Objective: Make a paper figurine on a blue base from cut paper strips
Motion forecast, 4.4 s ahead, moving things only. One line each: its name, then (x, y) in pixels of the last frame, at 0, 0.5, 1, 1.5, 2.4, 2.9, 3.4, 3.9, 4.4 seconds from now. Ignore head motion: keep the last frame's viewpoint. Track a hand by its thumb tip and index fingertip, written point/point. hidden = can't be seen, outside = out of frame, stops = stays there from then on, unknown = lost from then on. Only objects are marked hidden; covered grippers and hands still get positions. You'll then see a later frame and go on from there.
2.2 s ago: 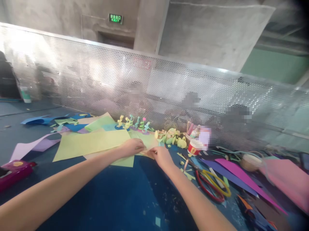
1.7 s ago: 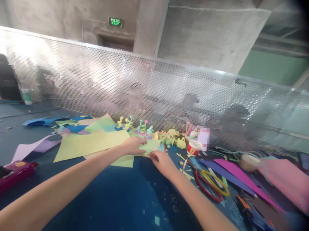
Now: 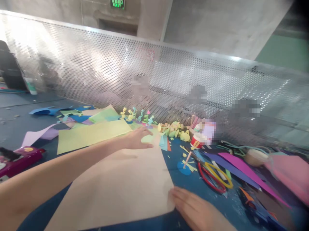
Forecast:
pale peach paper sheet: (121, 189) (137, 172) (138, 171) (141, 167) stops
left hand: (153, 147)/(153, 136) (152, 213)/(151, 215) (145, 198)/(149, 199) (142, 191)/(141, 193) (158, 213)/(175, 202) (160, 211)/(174, 202) (161, 216)/(175, 204) (143, 193)/(148, 199) (143, 194)/(153, 201)
right hand: (182, 209)/(167, 200) (185, 209)/(179, 202) (181, 204)/(180, 208) (178, 198)/(190, 206) (179, 198)/(189, 206) (184, 200)/(188, 196) (189, 188)/(191, 191) (175, 198)/(173, 200) (177, 204)/(160, 201)

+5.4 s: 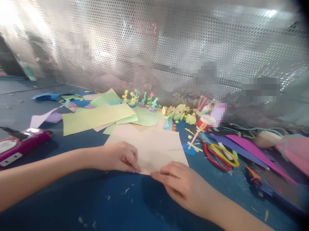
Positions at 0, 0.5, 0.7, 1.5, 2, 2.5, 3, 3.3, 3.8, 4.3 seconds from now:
left hand: (136, 172)/(142, 174) (131, 171)/(138, 172) (130, 171)/(137, 174) (116, 170)/(122, 171) (108, 166)/(114, 167) (104, 167)/(112, 168) (102, 166)/(107, 167) (95, 162)/(98, 163) (95, 155)/(97, 156) (111, 168)/(111, 162)
right hand: (167, 184)/(152, 177) (163, 181)/(147, 176) (163, 182)/(146, 176) (162, 181)/(144, 176) (158, 181)/(141, 176) (139, 178)/(122, 173) (130, 177)/(115, 170) (131, 176)/(115, 170) (130, 176)/(113, 169) (136, 179)/(120, 172)

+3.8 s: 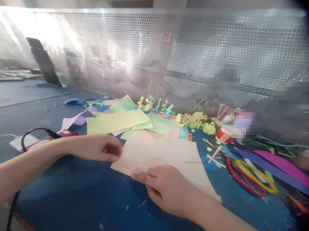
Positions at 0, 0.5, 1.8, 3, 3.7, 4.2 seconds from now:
pale peach paper sheet: (159, 157) (164, 160) (169, 171) (204, 143) (176, 167) (169, 169)
left hand: (117, 160)/(118, 161) (130, 174)/(130, 168) (112, 165)/(124, 164) (143, 91)/(161, 107) (169, 140)/(172, 139) (168, 138)/(172, 142)
right hand: (149, 186)/(133, 176) (155, 191)/(139, 180) (239, 213)/(222, 204) outside/(306, 172) (219, 159)/(208, 165) (222, 149)/(205, 149)

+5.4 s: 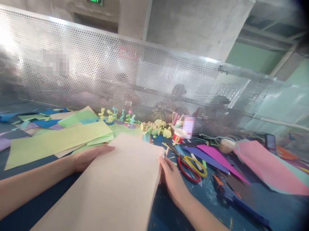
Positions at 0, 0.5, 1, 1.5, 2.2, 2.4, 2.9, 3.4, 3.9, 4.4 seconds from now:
pale peach paper sheet: (118, 183) (113, 183) (114, 188) (122, 183) (123, 170) (121, 164) (121, 159) (124, 154) (122, 155) (123, 152)
left hand: (118, 150)/(123, 153) (115, 146)/(121, 154) (116, 151)/(123, 155) (115, 146)/(121, 147) (111, 139)/(119, 141) (108, 136)/(115, 137) (105, 135)/(111, 134) (109, 138)/(115, 138) (114, 145)/(116, 140) (116, 140)/(117, 137)
right hand: (160, 157)/(158, 165) (159, 158)/(157, 170) (157, 160)/(156, 171) (155, 164)/(148, 168) (154, 165)/(149, 166) (153, 165)/(149, 169) (153, 165)/(151, 171) (157, 163)/(154, 165) (155, 164)/(155, 170) (188, 168)/(189, 165)

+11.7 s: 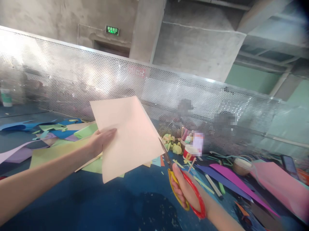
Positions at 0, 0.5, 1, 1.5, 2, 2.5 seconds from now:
pale peach paper sheet: (127, 137) (128, 137) (131, 141) (132, 141) (133, 145) (134, 145)
left hand: (118, 131)/(118, 128) (119, 131)/(118, 128) (121, 134)/(121, 131) (121, 134)/(121, 131) (123, 137)/(124, 135) (124, 136)/(124, 134)

